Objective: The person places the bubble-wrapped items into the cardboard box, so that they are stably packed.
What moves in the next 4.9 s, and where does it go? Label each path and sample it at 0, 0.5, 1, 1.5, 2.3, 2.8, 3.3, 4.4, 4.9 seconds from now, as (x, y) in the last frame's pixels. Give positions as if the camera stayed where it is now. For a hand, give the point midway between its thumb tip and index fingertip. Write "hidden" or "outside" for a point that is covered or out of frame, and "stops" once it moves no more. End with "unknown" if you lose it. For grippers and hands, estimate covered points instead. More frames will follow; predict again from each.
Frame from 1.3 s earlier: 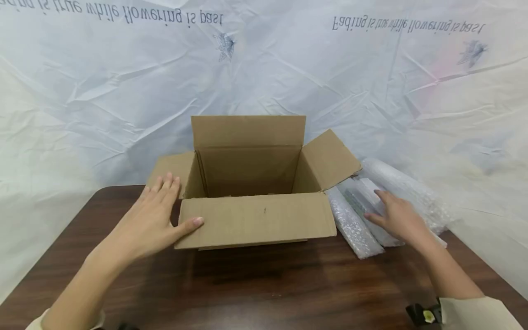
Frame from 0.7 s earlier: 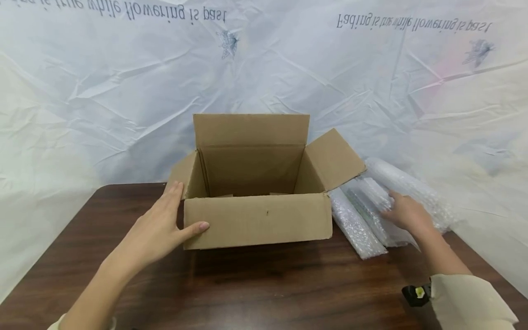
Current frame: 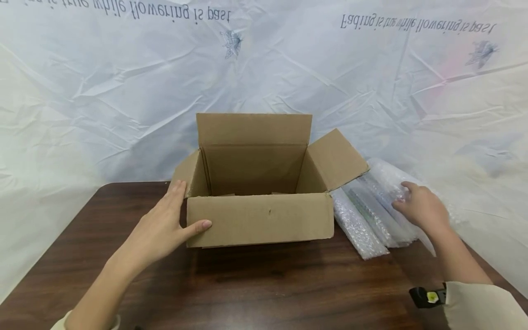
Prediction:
bubble-wrapped pink item: (402, 198) (413, 167) (372, 131) (312, 132) (270, 167) (264, 179) (263, 182) (232, 194) (232, 194)
right hand: (403, 195) (415, 164) (378, 132) (319, 136) (266, 166) (262, 178) (262, 184) (367, 149) (405, 168)

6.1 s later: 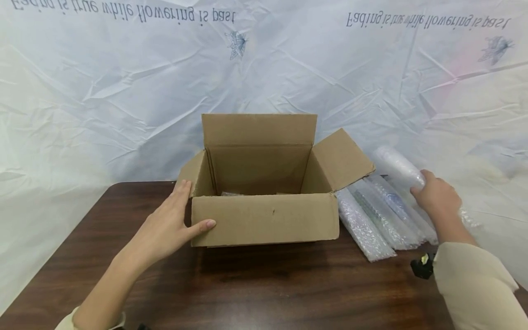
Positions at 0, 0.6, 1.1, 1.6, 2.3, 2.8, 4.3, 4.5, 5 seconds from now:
thick white bubble-wrapped item: (417, 180) (418, 172) (414, 161) (411, 143) (368, 129) (302, 133) (259, 180) (258, 179) (262, 193)
right hand: (424, 180) (429, 174) (430, 166) (426, 154) (393, 143) (337, 148) (282, 181) (281, 180) (285, 177)

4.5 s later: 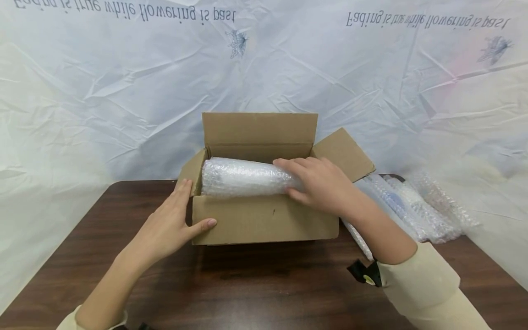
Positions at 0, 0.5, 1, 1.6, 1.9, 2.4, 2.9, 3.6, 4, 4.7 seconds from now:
thick white bubble-wrapped item: (260, 178) (264, 191) hidden hidden hidden hidden hidden hidden hidden hidden
bubble-wrapped lilac item: (356, 237) (356, 237) (356, 237) (356, 237) (356, 237) (361, 221) (360, 221) (370, 215) (375, 205) (397, 185)
right hand: (282, 178) (286, 175) (352, 153) (376, 174) (361, 200) (355, 210) (353, 213) (368, 199) (379, 189) (413, 175)

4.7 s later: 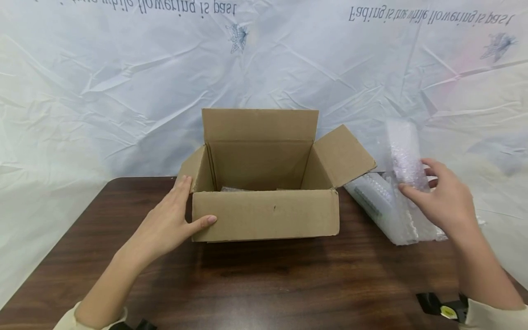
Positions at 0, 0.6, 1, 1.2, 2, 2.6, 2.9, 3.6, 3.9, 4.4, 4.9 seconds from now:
bubble-wrapped lilac item: (407, 174) (417, 154) (403, 142) (382, 138) (287, 152) (266, 176) (266, 181) (268, 178) (263, 181) (260, 187) (260, 187)
right hand: (416, 172) (426, 158) (411, 154) (391, 153) (315, 163) (285, 176) (280, 180) (283, 179) (281, 180) (311, 175) (392, 159)

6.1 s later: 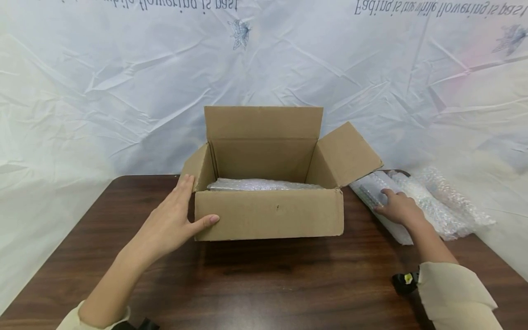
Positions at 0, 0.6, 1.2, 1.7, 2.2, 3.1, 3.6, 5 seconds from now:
bubble-wrapped green and black item: (384, 205) (386, 203) (388, 190) (395, 166) (402, 148) (390, 117) (364, 104) (270, 162)
right hand: (384, 201) (387, 196) (393, 182) (405, 168) (414, 154) (410, 131) (385, 120) (279, 163)

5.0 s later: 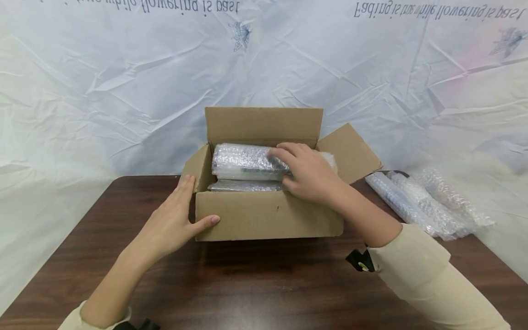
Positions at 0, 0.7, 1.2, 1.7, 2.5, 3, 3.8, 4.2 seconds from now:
bubble-wrapped green and black item: (271, 163) (270, 167) (270, 167) (264, 175) stops
right hand: (280, 164) (276, 166) (277, 166) (293, 160) (409, 145) (405, 185) (403, 205) (404, 204)

